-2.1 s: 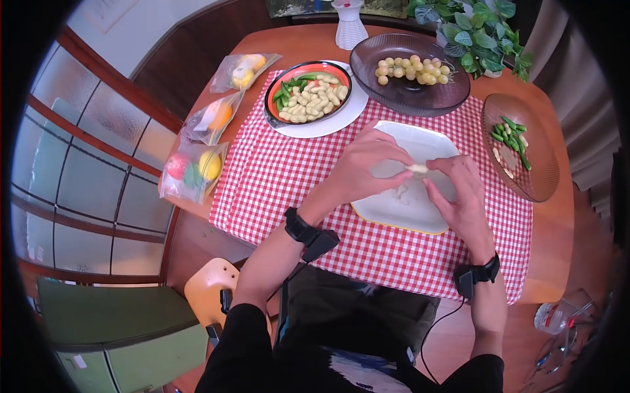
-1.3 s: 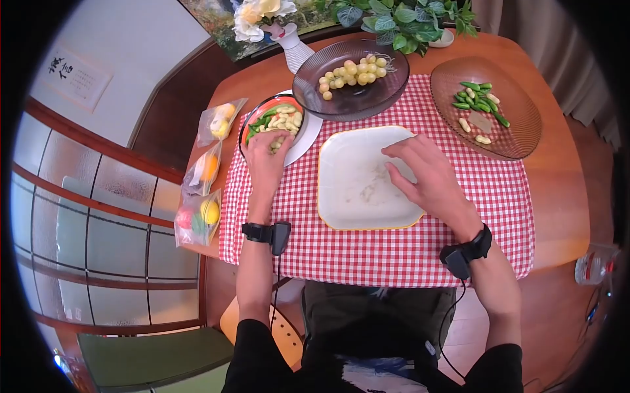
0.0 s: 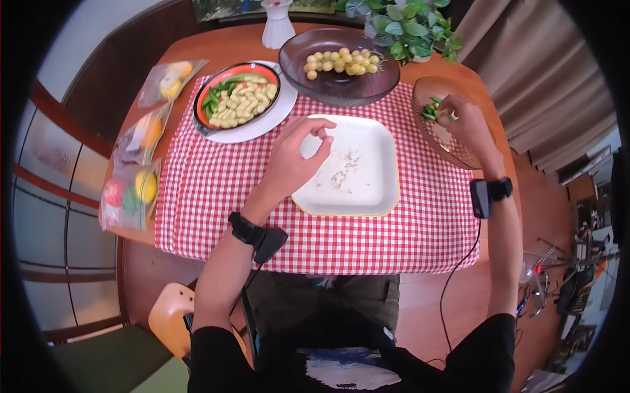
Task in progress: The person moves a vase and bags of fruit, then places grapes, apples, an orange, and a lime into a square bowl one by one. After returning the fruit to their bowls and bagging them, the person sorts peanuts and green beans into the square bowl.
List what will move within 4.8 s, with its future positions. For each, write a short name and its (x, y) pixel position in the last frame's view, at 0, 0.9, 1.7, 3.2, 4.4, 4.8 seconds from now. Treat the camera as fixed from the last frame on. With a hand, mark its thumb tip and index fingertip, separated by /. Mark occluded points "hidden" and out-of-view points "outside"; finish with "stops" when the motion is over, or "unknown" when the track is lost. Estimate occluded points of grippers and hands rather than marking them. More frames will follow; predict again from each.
peanut in shell: (453, 117) (368, 173) (371, 171) (237, 112) hidden hidden
peanut in shell: (445, 147) (445, 147) (445, 147) (445, 147) (445, 147) (454, 132)
left hand: (326, 141)/(329, 126) (326, 143)/(330, 130) (327, 143)/(331, 132) (257, 101)/(249, 95) (328, 142)/(329, 130) (326, 142)/(327, 133)
right hand: (441, 119)/(441, 111) (376, 179)/(371, 169) (376, 180)/(373, 169) (375, 167)/(377, 155) (448, 150)/(447, 147) (450, 135)/(451, 131)

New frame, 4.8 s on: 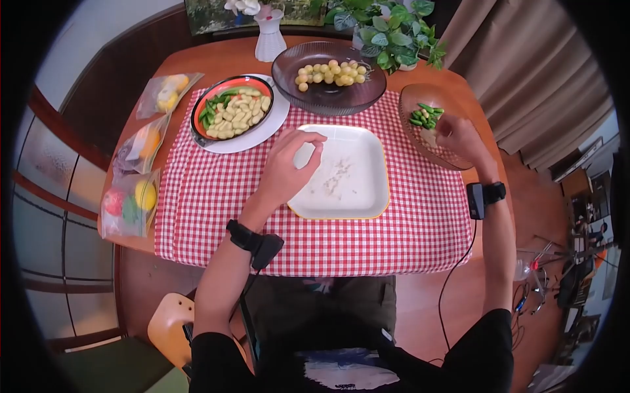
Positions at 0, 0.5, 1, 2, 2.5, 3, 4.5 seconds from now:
peanut in shell: (440, 136) (356, 180) (359, 178) (357, 167) (236, 126) hidden hidden
left hand: (318, 150)/(319, 141) (316, 150)/(319, 142) (318, 151)/(321, 143) (348, 177)/(350, 166) (260, 124)/(253, 114) (246, 118)/(242, 110) (315, 153)/(319, 141)
right hand: (437, 138)/(438, 134) (366, 184)/(358, 174) (367, 186)/(360, 176) (364, 173)/(367, 162) (373, 164)/(375, 154) (374, 161)/(376, 153) (426, 122)/(424, 113)

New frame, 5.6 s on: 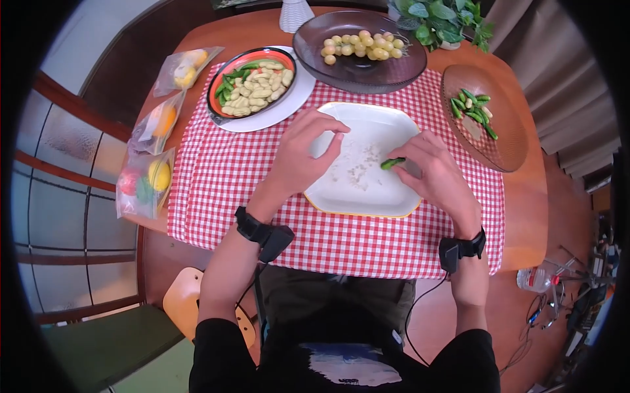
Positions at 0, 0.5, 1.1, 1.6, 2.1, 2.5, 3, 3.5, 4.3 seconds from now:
green bean pod: (392, 162) (386, 160) (362, 154) (221, 77) hidden hidden hidden hidden hidden
green bean pod: (455, 108) (455, 108) (455, 108) (455, 108) (455, 108) (455, 108) (452, 105) (451, 97) (391, 164)
left hand: (337, 137)/(343, 130) (343, 143)/(347, 132) (350, 162)/(352, 148) (235, 73)/(227, 68) (265, 82)/(261, 71) (333, 135)/(334, 121) (337, 141)/(339, 124) (337, 142)/(341, 127) (336, 142)/(341, 130)
right hand: (400, 172)/(395, 159) (396, 169)/(394, 158) (396, 156)/(397, 139) (403, 151)/(399, 141) (414, 155)/(403, 139) (469, 134)/(469, 118) (459, 112)/(458, 105) (451, 105)/(455, 95) (401, 171)/(395, 160)

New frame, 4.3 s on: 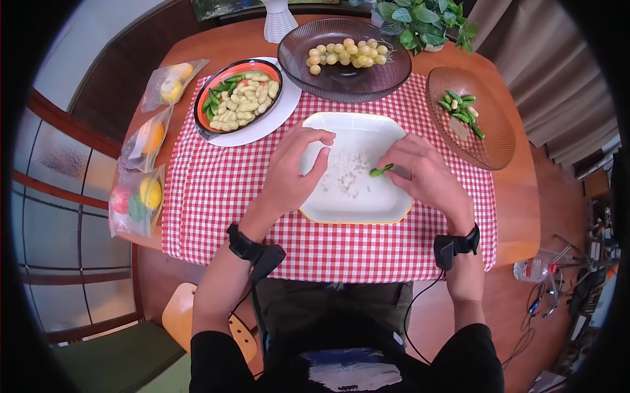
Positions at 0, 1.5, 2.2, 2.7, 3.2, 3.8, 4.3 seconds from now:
green bean pod: (380, 171) (373, 163) (212, 99) hidden hidden hidden hidden
left hand: (325, 152)/(330, 140) (348, 164)/(355, 151) (231, 93)/(222, 87) (244, 90)/(240, 86) (321, 152)/(313, 148) (320, 148)/(316, 138) (320, 149)/(319, 137)
right hand: (391, 177)/(384, 166) (386, 170)/(385, 157) (390, 152)/(397, 146) (385, 156)/(393, 149) (446, 128)/(453, 128) (464, 120)/(467, 117) (450, 118)/(450, 105)

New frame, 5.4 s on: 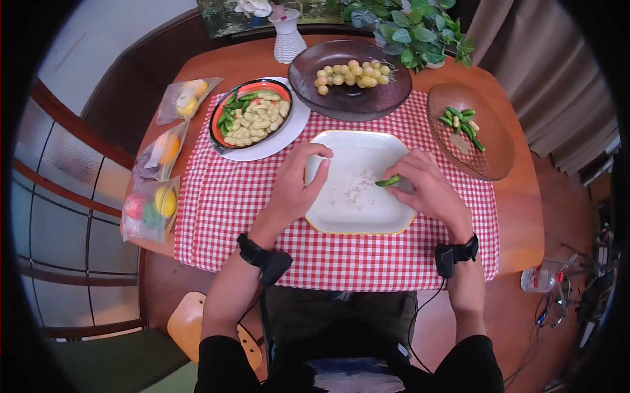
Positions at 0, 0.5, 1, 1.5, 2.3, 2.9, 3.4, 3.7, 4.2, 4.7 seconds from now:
green bean pod: (388, 182) (391, 180) (386, 172) (376, 181) (225, 103) hidden hidden hidden hidden hidden
green bean pod: (478, 144) (478, 144) (478, 144) (478, 144) (478, 144) (478, 144) (478, 144) (478, 144) (409, 146) (386, 182)
left hand: (326, 164)/(325, 152) (326, 165)/(328, 153) (344, 173)/(345, 161) (362, 188)/(365, 176) (236, 100)/(230, 94) (294, 131)/(295, 118) (321, 162)/(322, 147) (327, 163)/(329, 148) stops
right hand: (394, 191)/(390, 179) (395, 189)/(391, 177) (391, 180)/(392, 168) (387, 176)/(391, 160) (396, 164)/(400, 148) (396, 166)/(399, 153) (481, 139)/(483, 133) (480, 148)/(483, 142) (423, 150)/(418, 140) (398, 190)/(390, 179)

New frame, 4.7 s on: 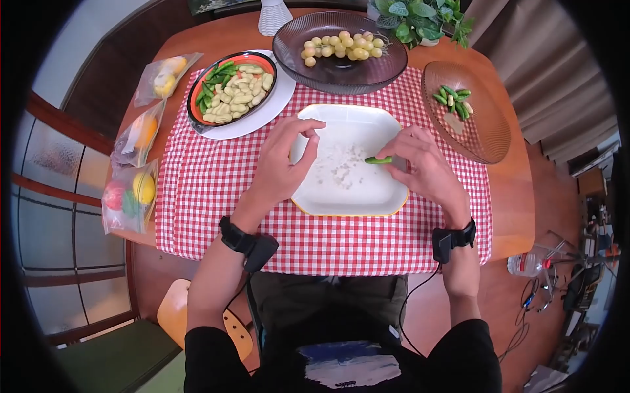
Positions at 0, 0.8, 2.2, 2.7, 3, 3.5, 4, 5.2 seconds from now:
green bean pod: (378, 160) (380, 162) (346, 149) (194, 86) hidden hidden hidden hidden
green bean pod: (439, 99) (439, 99) (439, 99) (439, 99) (439, 99) (439, 99) hidden (380, 178)
left hand: (314, 140)/(319, 128) (313, 140)/(319, 132) (324, 158)/(326, 149) (191, 92)/(185, 90) (220, 94)/(215, 86) (321, 145)/(322, 129) (321, 146)/(324, 130) (319, 145)/(326, 135)
right hand: (391, 169)/(383, 157) (390, 168)/(385, 157) (388, 154)/(394, 139) (388, 152)/(391, 140) (392, 149)/(396, 137) (470, 107)/(470, 102) (439, 104)/(435, 95) (391, 184)/(385, 173)

